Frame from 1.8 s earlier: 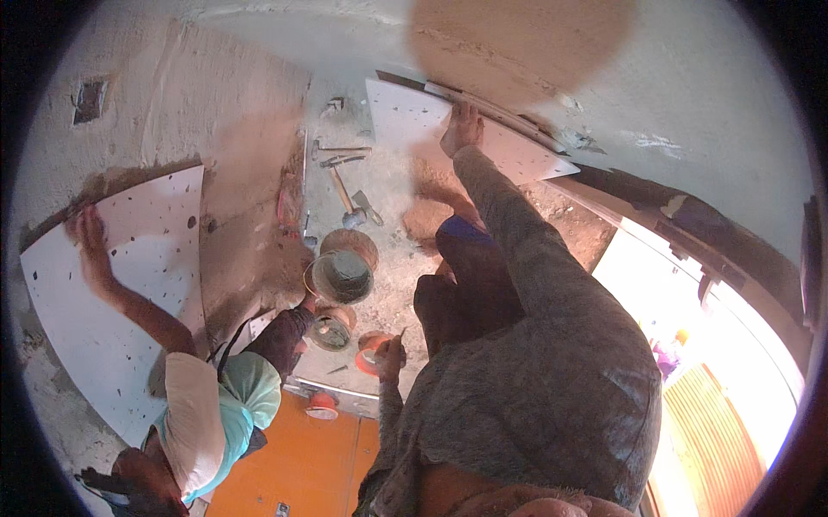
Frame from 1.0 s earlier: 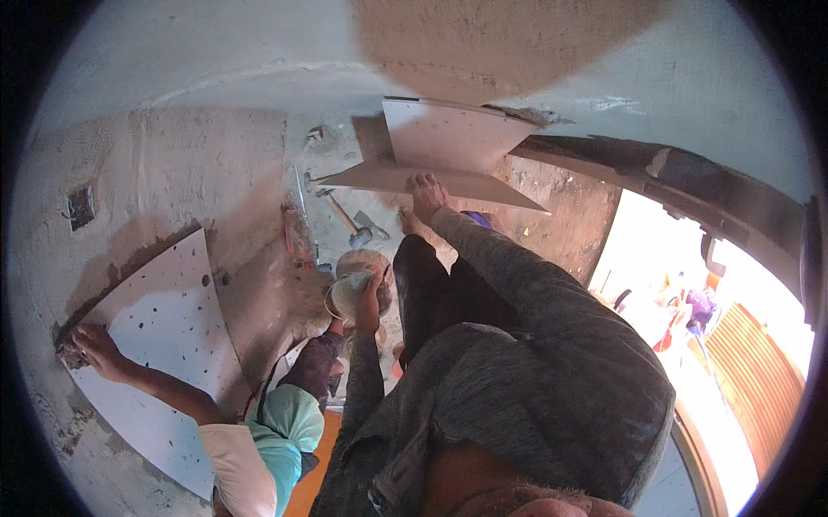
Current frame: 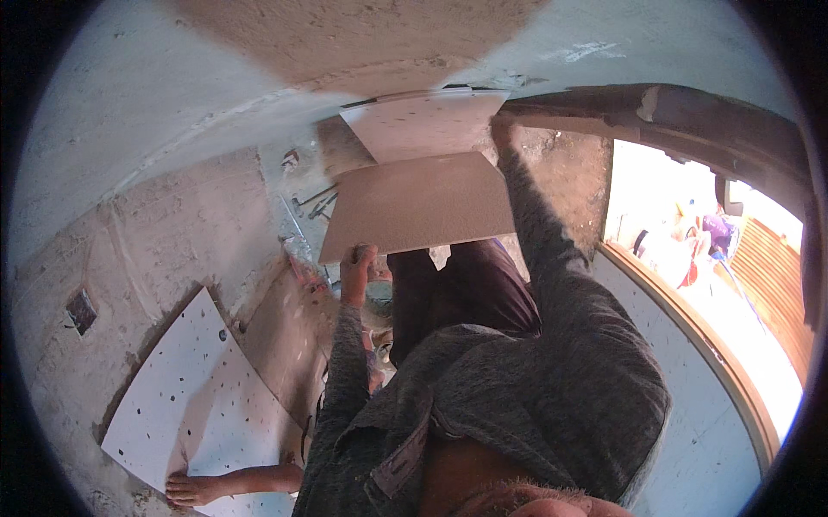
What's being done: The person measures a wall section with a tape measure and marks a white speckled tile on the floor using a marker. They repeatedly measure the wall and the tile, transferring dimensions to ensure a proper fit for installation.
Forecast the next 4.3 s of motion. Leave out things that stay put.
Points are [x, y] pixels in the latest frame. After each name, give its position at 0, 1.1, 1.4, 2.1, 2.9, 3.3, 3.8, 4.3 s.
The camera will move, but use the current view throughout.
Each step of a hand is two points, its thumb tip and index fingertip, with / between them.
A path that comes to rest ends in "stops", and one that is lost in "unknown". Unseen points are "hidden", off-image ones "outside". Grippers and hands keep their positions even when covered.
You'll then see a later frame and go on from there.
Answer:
tape measure: hidden [342, 130] [376, 148] [389, 143] [319, 119] stops
left hand: [373, 249]/[371, 254] [357, 129]/[354, 133] [388, 151]/[372, 133] [395, 149]/[389, 139] [326, 122]/[317, 125] stops
right hand: [479, 118]/[485, 120] [505, 100]/[510, 101] [459, 127]/[453, 124] [470, 127]/[464, 123] [512, 93]/[511, 91] stops

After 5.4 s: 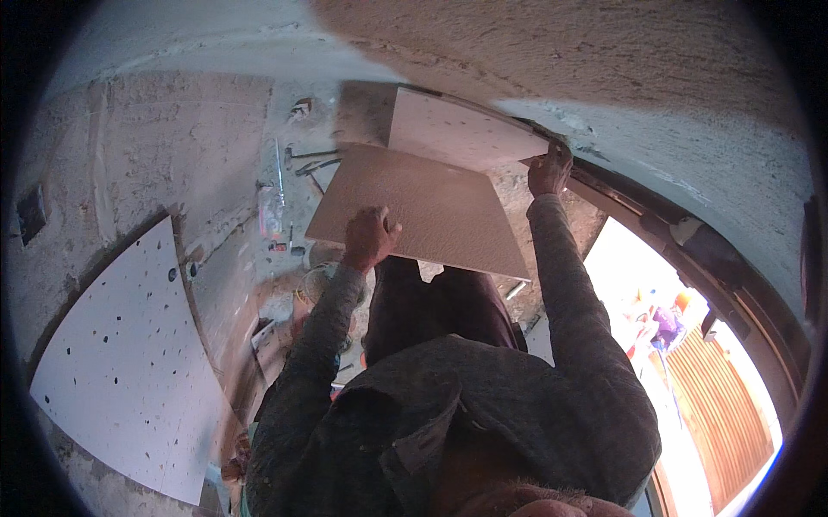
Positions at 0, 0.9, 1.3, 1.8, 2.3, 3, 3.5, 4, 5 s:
large white speckled tile with brown back: [420, 209] [419, 207] [418, 209] [420, 203] [436, 184] [426, 147] [443, 126] [444, 120] [432, 67]
white speckled tile: [463, 133] [440, 150] [448, 166] [507, 209] [611, 330] [638, 396] [595, 361] [591, 340] [626, 297]
tape measure: [386, 222] [382, 252] [384, 251] [381, 253] hidden hidden [423, 108] [417, 116] [472, 276]
left hand: [398, 226]/[386, 212] [406, 263]/[403, 247] [409, 262]/[406, 248] [410, 262]/[407, 248] [419, 229]/[413, 212] [427, 163]/[425, 150] [436, 130]/[437, 101] [437, 131]/[429, 105] [470, 264]/[476, 265]
right hand: [539, 156]/[556, 138] [487, 168]/[488, 154] [494, 194]/[496, 188] [573, 273]/[577, 262] [643, 422]/[653, 415] [644, 472]/[653, 462] [615, 442]/[623, 427] [615, 424]/[623, 419] [638, 485]/[651, 463]

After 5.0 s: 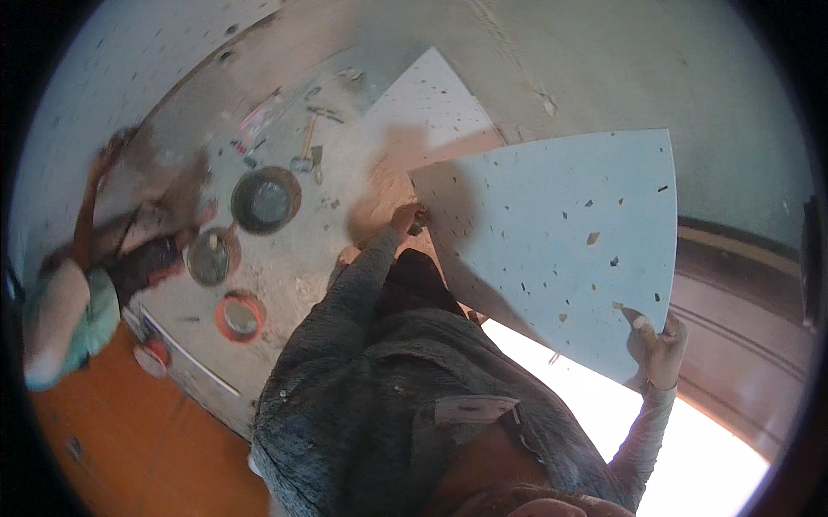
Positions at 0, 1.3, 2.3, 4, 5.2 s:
white speckled tile: [556, 246] [436, 289] [407, 282] [353, 274] [346, 276]
tape measure: [417, 222] [399, 375] [453, 391] [361, 319] [371, 310]
left hand: [424, 208]/[426, 214] [401, 360]/[390, 361] [447, 390]/[416, 392] [351, 312]/[357, 312] [363, 308]/[367, 306]
right hand: [638, 316]/[634, 308] [574, 256]/[573, 241] [470, 219]/[450, 230] [353, 230]/[348, 224] [342, 240]/[333, 231]

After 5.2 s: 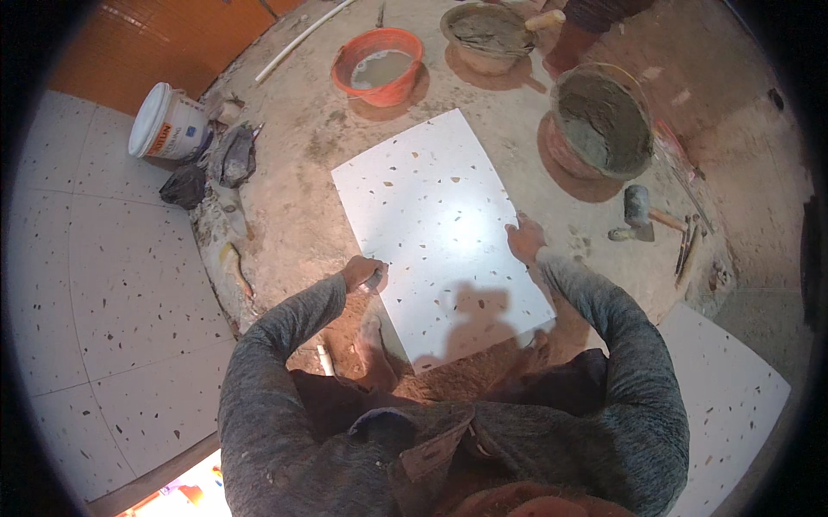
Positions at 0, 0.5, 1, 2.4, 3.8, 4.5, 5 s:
tape measure: [374, 278] [352, 267] [282, 246] [390, 253] [387, 238] [398, 230] [410, 203]
black and white marker: hidden hidden [650, 142] [599, 138] [430, 166] [422, 174] hidden
left hand: [380, 264]/[383, 272] [358, 255]/[357, 265] [291, 228]/[294, 236] [405, 223]/[408, 210] [397, 192]/[398, 215] [404, 187]/[403, 205] [400, 187]/[405, 188]
right hand: [508, 227]/[519, 214] [515, 226]/[522, 223] [655, 170]/[659, 170] [578, 131]/[560, 118] [454, 169]/[440, 154] [450, 176]/[443, 162] [402, 224]/[401, 191]

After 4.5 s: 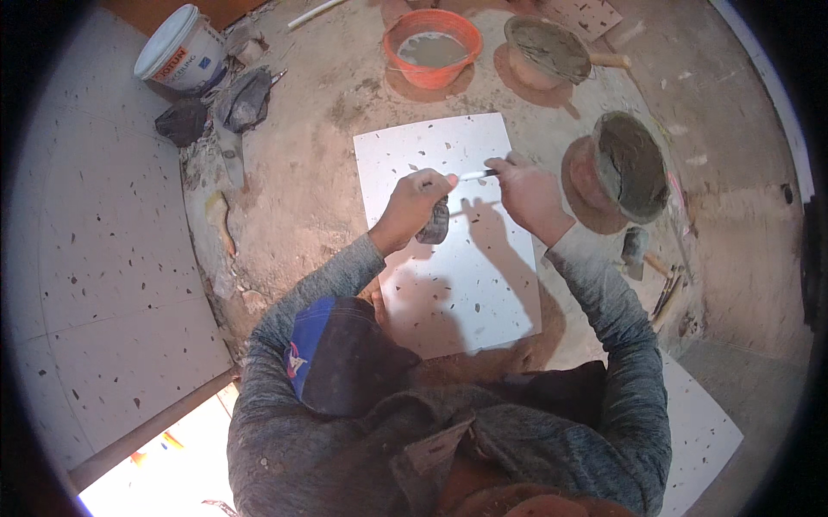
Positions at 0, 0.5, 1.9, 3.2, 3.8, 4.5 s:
tape measure: [433, 222] [447, 196] [511, 120] [516, 127] stops
black and white marker: [479, 174] hidden [517, 123] [549, 125] [515, 136] [510, 134]
left hand: [453, 181]/[444, 198] [441, 178]/[443, 179] [351, 148]/[350, 155] [368, 139]/[366, 136] [429, 127]/[427, 124] [428, 128]/[427, 125]
right hand: [496, 182]/[492, 166] [436, 216]/[437, 181] [519, 126]/[516, 112] [536, 116]/[535, 109] [495, 136]/[497, 132] [494, 132]/[495, 127]

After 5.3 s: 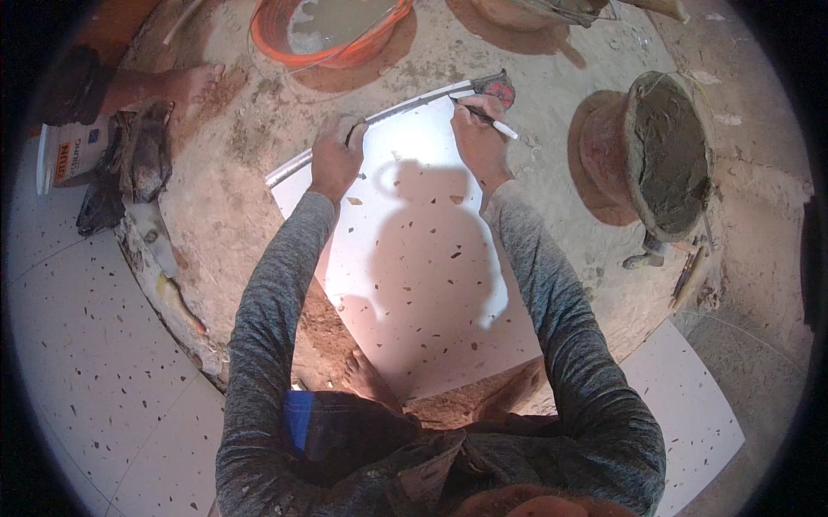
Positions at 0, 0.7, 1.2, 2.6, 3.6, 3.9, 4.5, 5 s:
tape measure: [497, 93] [497, 93] [499, 92] [494, 88] [564, 329] [559, 337] [545, 340] [572, 326]
black and white marker: [488, 119] [492, 111] [493, 106] [501, 99] [560, 335] [556, 343] [538, 352] [561, 332]
left hand: [364, 128]/[361, 123] [363, 127]/[361, 123] [364, 127]/[362, 123] [358, 130]/[354, 124] [462, 364]/[462, 361] [468, 368]/[466, 362] [458, 367]/[456, 359] [509, 353]/[502, 345]
right hand: [463, 111]/[464, 107] [462, 106]/[464, 101] [460, 101]/[464, 98] [485, 96]/[512, 68] [560, 335]/[574, 312] [556, 345]/[572, 325] [541, 352]/[557, 334] [566, 333]/[579, 320]

